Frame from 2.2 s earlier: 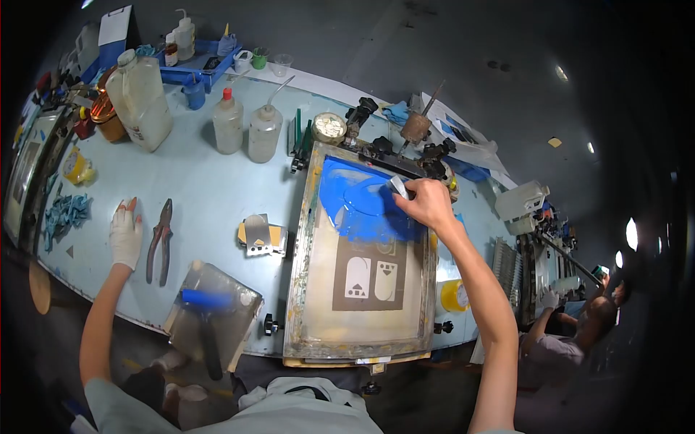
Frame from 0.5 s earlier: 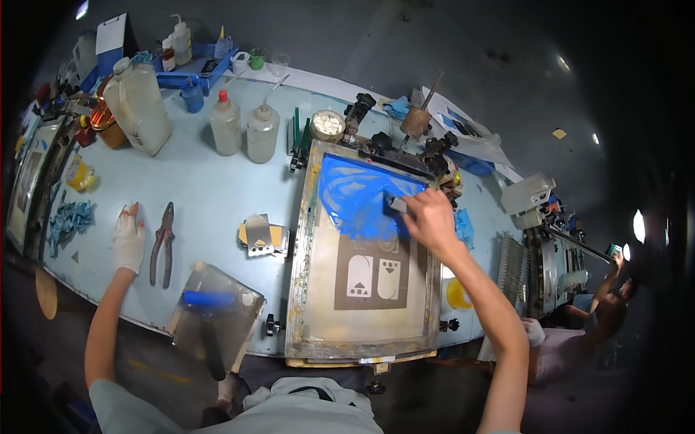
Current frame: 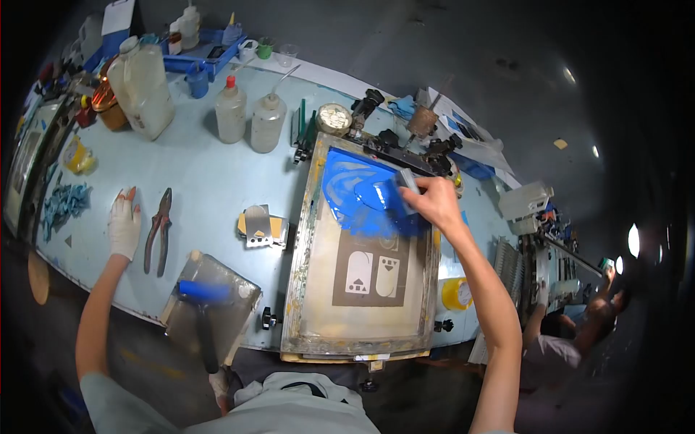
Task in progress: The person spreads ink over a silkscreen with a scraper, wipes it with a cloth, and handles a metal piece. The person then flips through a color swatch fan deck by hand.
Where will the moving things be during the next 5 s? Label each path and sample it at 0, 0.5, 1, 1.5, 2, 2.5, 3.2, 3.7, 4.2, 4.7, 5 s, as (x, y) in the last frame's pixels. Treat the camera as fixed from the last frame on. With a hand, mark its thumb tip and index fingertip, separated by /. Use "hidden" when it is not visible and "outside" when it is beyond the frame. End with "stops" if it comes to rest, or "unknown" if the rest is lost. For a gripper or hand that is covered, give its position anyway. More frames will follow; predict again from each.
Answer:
small metal scraper with green rubber blade: (406, 183) (373, 196) (382, 190) (389, 199) (415, 188) (375, 180) (378, 190) (386, 204) (425, 189) (415, 184) (372, 169)
right hand: (403, 192)/(410, 193) (398, 197)/(376, 187) (383, 203)/(389, 192) (401, 212)/(401, 197) (416, 198)/(423, 197) (381, 194)/(385, 185) (384, 203)/(389, 196) (401, 216)/(398, 200) (421, 199)/(430, 198) (413, 191)/(421, 191) (372, 179)/(380, 176)

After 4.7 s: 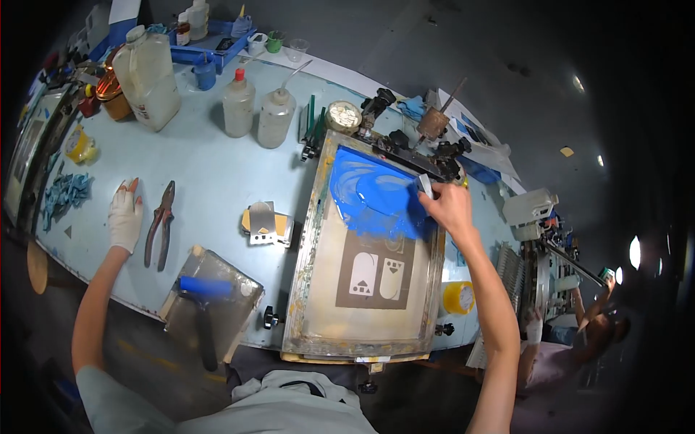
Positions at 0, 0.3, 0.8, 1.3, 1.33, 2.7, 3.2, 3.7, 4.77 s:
small metal scraper with green rubber blade: (424, 187) (382, 170) (366, 164) (367, 160) (368, 161) (386, 201) (391, 227) (420, 215) (417, 181)
right hand: (421, 194)/(430, 194) (381, 180)/(389, 178) (369, 174)/(380, 173) (368, 172)/(379, 168) (366, 171)/(377, 166) (395, 214)/(398, 199) (408, 241)/(405, 222) (425, 230)/(429, 212) (412, 190)/(421, 189)

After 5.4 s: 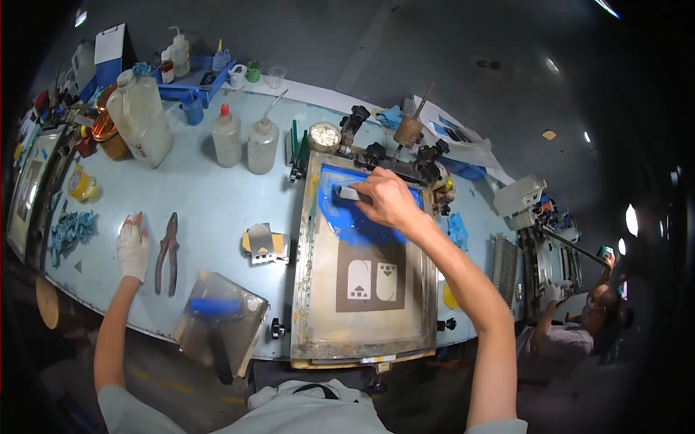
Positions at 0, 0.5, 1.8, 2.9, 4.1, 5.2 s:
small metal scraper with green rubber blade: (346, 193) (375, 194) (391, 194) (347, 188) (389, 214) (421, 197)
right hand: (364, 202)/(357, 188) (374, 203)/(385, 202) (393, 205)/(402, 199) (359, 199)/(361, 188) (403, 225)/(402, 210) (418, 206)/(429, 204)

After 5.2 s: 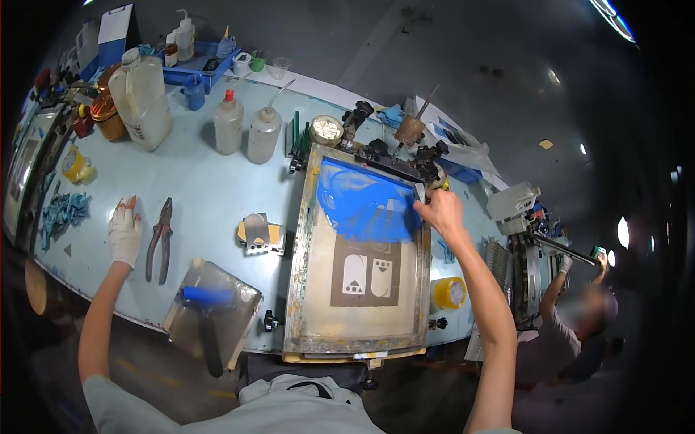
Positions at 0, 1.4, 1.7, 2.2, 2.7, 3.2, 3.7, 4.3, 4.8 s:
small metal scraper with green rubber blade: (419, 195) (385, 201) (381, 196) (361, 230) (391, 212) (416, 196) (388, 189) (405, 196) (377, 202)
right hand: (416, 204)/(427, 203) (407, 203)/(391, 195) (383, 207)/(392, 202) (379, 241)/(374, 224) (405, 225)/(403, 209) (412, 202)/(422, 203) (388, 198)/(397, 194) (401, 206)/(410, 203) (387, 215)/(389, 203)

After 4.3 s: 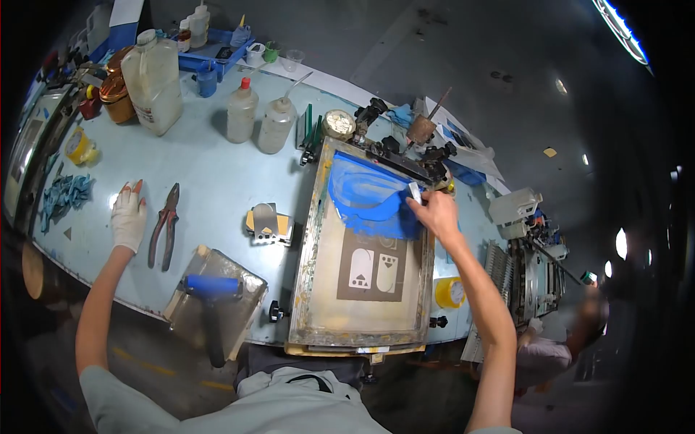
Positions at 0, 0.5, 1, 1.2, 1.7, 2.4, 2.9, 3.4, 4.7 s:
small metal scraper with green rubber blade: (414, 194) (387, 198) (373, 228) (394, 223) (407, 233) (410, 222) (410, 219) (429, 212) (374, 175)
right hand: (410, 203)/(418, 201) (396, 212)/(399, 199) (391, 240)/(388, 222) (409, 236)/(406, 219) (422, 245)/(419, 230) (424, 235)/(420, 217) (426, 231)/(421, 214) (428, 222)/(438, 219) (381, 187)/(390, 181)

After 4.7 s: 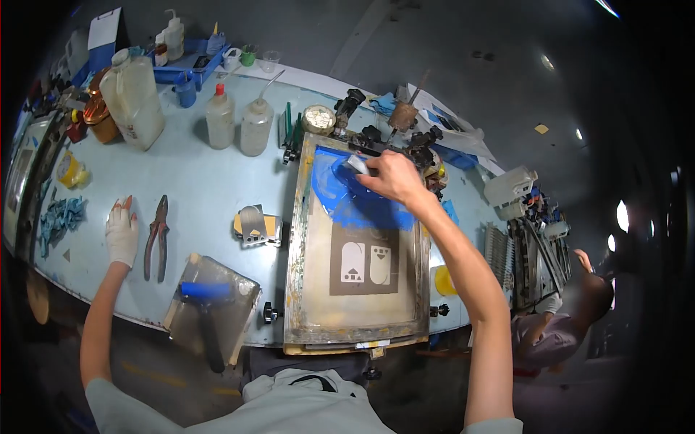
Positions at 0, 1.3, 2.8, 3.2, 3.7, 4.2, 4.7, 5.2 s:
small metal scraper with green rubber blade: (356, 166) (349, 188) (381, 213) (408, 196) (417, 202) stops
right hand: (364, 178)/(373, 171) (373, 188)/(353, 181) (399, 226)/(395, 209) (416, 194)/(424, 201) (424, 196)/(429, 210) (466, 232)/(463, 234) (450, 251)/(455, 248) (435, 239)/(437, 241)

